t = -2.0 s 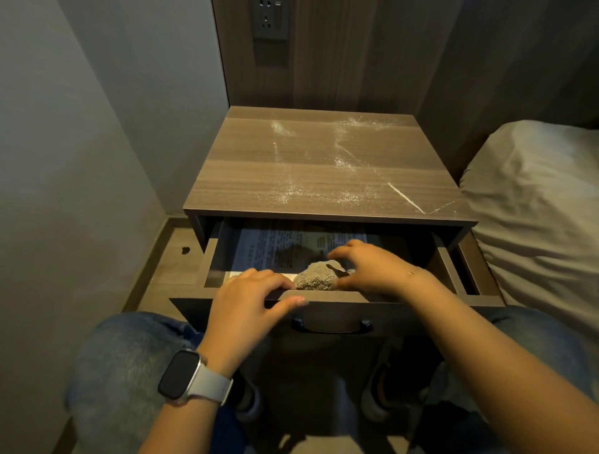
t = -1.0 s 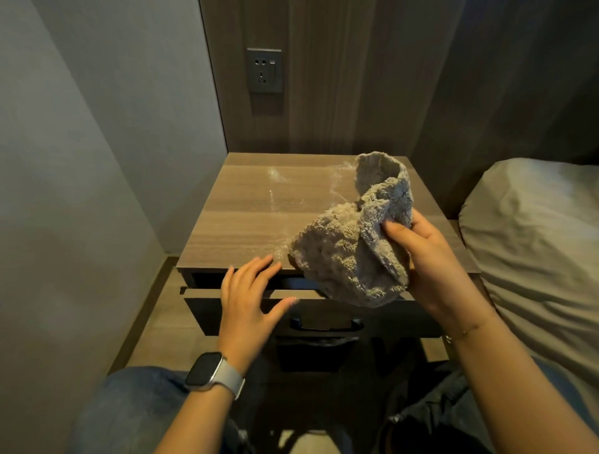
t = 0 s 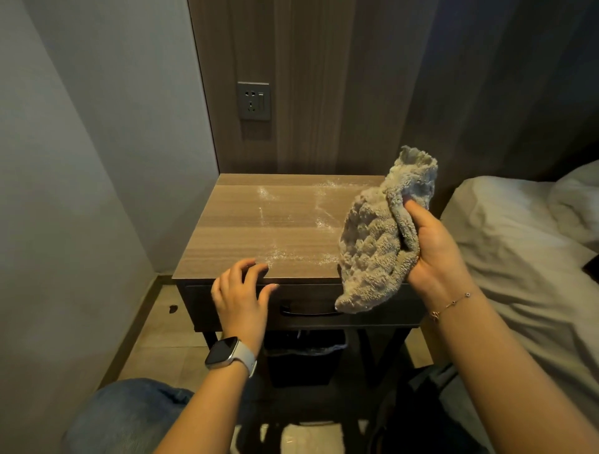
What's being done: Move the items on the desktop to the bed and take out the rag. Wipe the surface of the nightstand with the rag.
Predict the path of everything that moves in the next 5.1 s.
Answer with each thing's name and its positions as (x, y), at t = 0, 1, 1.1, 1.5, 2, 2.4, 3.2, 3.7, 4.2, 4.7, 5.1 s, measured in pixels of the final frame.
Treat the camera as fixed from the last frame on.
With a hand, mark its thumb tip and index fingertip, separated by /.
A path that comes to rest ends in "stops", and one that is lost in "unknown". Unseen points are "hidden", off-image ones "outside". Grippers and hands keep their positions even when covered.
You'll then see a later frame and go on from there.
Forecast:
gray textured rag: (382, 234) (359, 379) (358, 383) (375, 390) (375, 340) (417, 256) (421, 269) (407, 253) (389, 236) (368, 247) (352, 259)
black trash bin with plastic liner: (304, 354) (311, 354) (311, 356) (298, 375) (301, 384) stops
left hand: (274, 286)/(264, 269) (302, 354)/(310, 347) (301, 360)/(309, 351) (289, 413)/(307, 393) (289, 325)/(295, 313) (250, 250)/(255, 240) (256, 254)/(253, 245) (244, 234)/(246, 227) stops
right hand: (396, 198)/(380, 197) (360, 358)/(360, 344) (362, 360)/(361, 347) (377, 364)/(373, 351) (382, 301)/(380, 287) (428, 226)/(429, 212) (411, 222)/(405, 218) (387, 204)/(382, 204) (364, 197)/(357, 196) (335, 209)/(324, 206) (312, 224)/(301, 217)

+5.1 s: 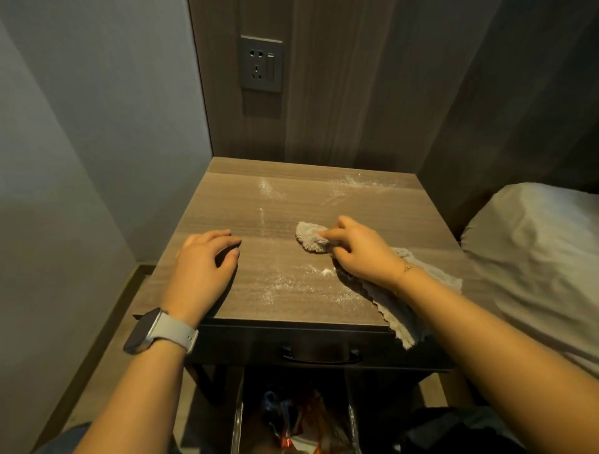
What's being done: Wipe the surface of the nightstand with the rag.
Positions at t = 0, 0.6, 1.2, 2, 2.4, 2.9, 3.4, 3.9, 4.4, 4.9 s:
gray textured rag: (379, 292) (389, 274) (376, 323) (359, 365) (353, 340) (339, 321) (333, 350) (369, 301) (390, 241) (407, 220)
left hand: (236, 247)/(239, 234) (236, 249)/(240, 236) (210, 289)/(216, 268) (210, 292)/(217, 273) (211, 290)/(218, 273) (172, 280)/(183, 258) (202, 285)/(202, 267) (229, 216)/(233, 208) (226, 202)/(232, 197) (226, 201)/(231, 196)
right hand: (329, 240)/(314, 228) (398, 277)/(388, 265) (355, 254)/(342, 249) (301, 300)/(274, 279) (322, 272)/(297, 255) (309, 251)/(290, 234) (292, 282)/(270, 269) (332, 236)/(318, 228) (381, 193)/(377, 194) (410, 176)/(412, 181)

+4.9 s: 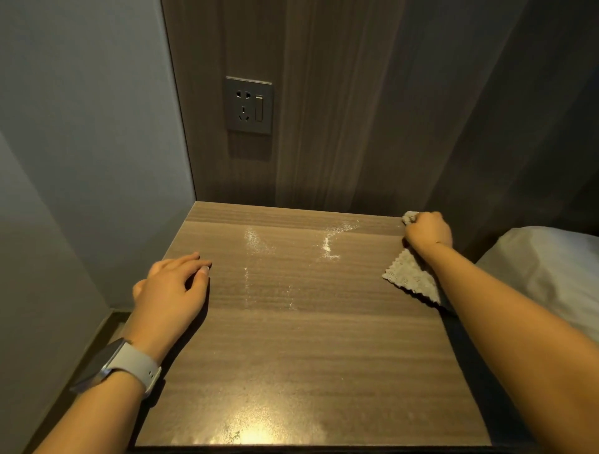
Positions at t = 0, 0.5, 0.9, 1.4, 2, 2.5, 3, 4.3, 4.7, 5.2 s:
gray textured rag: (412, 271) (414, 272) (367, 278) (373, 296) (345, 291) (327, 274) (295, 244) (263, 238) (259, 288) (248, 311)
left hand: (203, 263)/(210, 254) (209, 268)/(212, 254) (208, 265)/(211, 254) (205, 267)/(209, 256) (202, 266)/(209, 256) (199, 266)/(209, 256) (179, 269)/(191, 253) (138, 295)/(155, 284) (126, 305)/(145, 293) (108, 328)/(128, 315)
right hand: (413, 223)/(415, 227) (405, 220)/(398, 219) (322, 227)/(314, 221) (330, 233)/(314, 229) (296, 241)/(279, 241) (277, 233)/(260, 224) (260, 204)/(249, 200) (230, 201)/(214, 200) (187, 266)/(163, 271) (170, 274)/(145, 273)

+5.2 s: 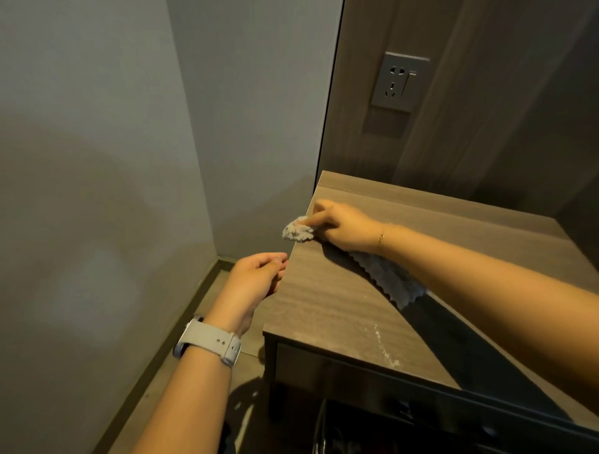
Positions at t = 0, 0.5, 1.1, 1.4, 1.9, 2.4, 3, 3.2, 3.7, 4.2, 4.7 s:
gray textured rag: (382, 271) (405, 335) (536, 308) (557, 320) (572, 410) outside (395, 323) (416, 377) (388, 365) (304, 262) (391, 385)
left hand: (278, 258)/(289, 253) (287, 265)/(292, 257) (297, 266)/(297, 255) (300, 268)/(299, 254) (289, 303)/(279, 275) (277, 306)/(273, 281) (278, 307)/(277, 287) (278, 308)/(275, 286) (269, 306)/(275, 286) (262, 313)/(271, 298) (262, 315)/(271, 299)
right hand: (318, 227)/(296, 222) (337, 273)/(302, 263) (480, 241)/(458, 232) (447, 276)/(425, 256) (485, 309)/(453, 289) (488, 396)/(441, 364) (420, 332)/(384, 306) (450, 376)/(401, 362) (425, 371)/(374, 355) (320, 271)/(299, 253) (419, 371)/(372, 369)

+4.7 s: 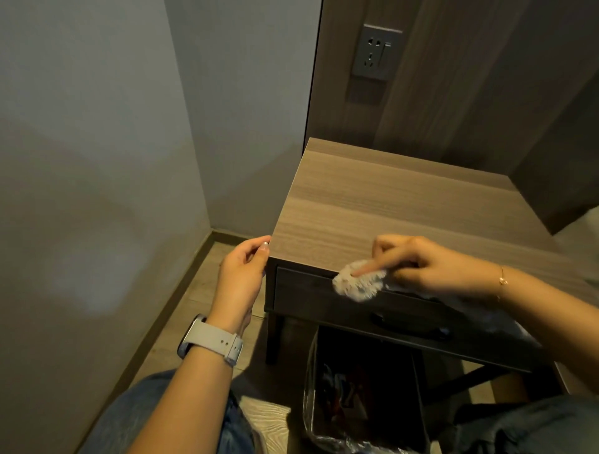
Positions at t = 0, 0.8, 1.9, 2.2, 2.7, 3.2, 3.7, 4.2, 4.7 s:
gray textured rag: (367, 283) (472, 341) (528, 351) (507, 264) (477, 312) (468, 329) (467, 334) (503, 278) (515, 258)
left hand: (264, 245)/(270, 234) (305, 256)/(312, 235) (384, 259)/(388, 238) (384, 258)/(388, 235) (373, 269)/(368, 251) (369, 270)/(368, 253) (368, 275)/(369, 248) (362, 229)/(376, 215) (363, 231)/(376, 216)
right hand: (387, 273)/(352, 271) (421, 287)/(391, 275) (570, 267)/(550, 250) (512, 279)/(506, 270) (424, 240)/(411, 229) (424, 258)/(404, 239) (456, 281)/(438, 259) (504, 216)/(493, 212) (501, 197)/(489, 191)

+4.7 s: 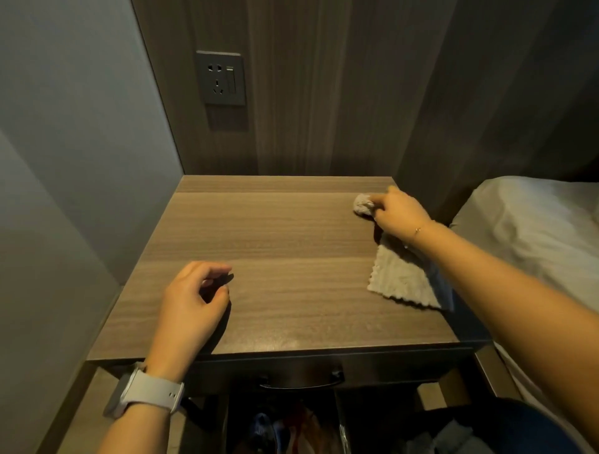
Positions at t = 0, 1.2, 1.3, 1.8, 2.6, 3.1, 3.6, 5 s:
gray textured rag: (402, 267) (388, 233) (377, 238) (353, 236) (312, 268) (278, 255) (248, 229) (323, 418)
left hand: (225, 287)/(234, 268) (220, 284)/(220, 262) (220, 283)/(221, 261) (181, 274)/(165, 243) (170, 277)/(137, 245) (142, 280)/(137, 259) (130, 291)/(136, 274) (94, 351)/(93, 324)
right hand: (377, 208)/(368, 202) (376, 188)/(371, 185) (352, 195)/(348, 193) (331, 193)/(327, 188) (250, 232)/(233, 229) (216, 218)/(201, 217) (196, 190)/(188, 190) (309, 369)/(277, 346)

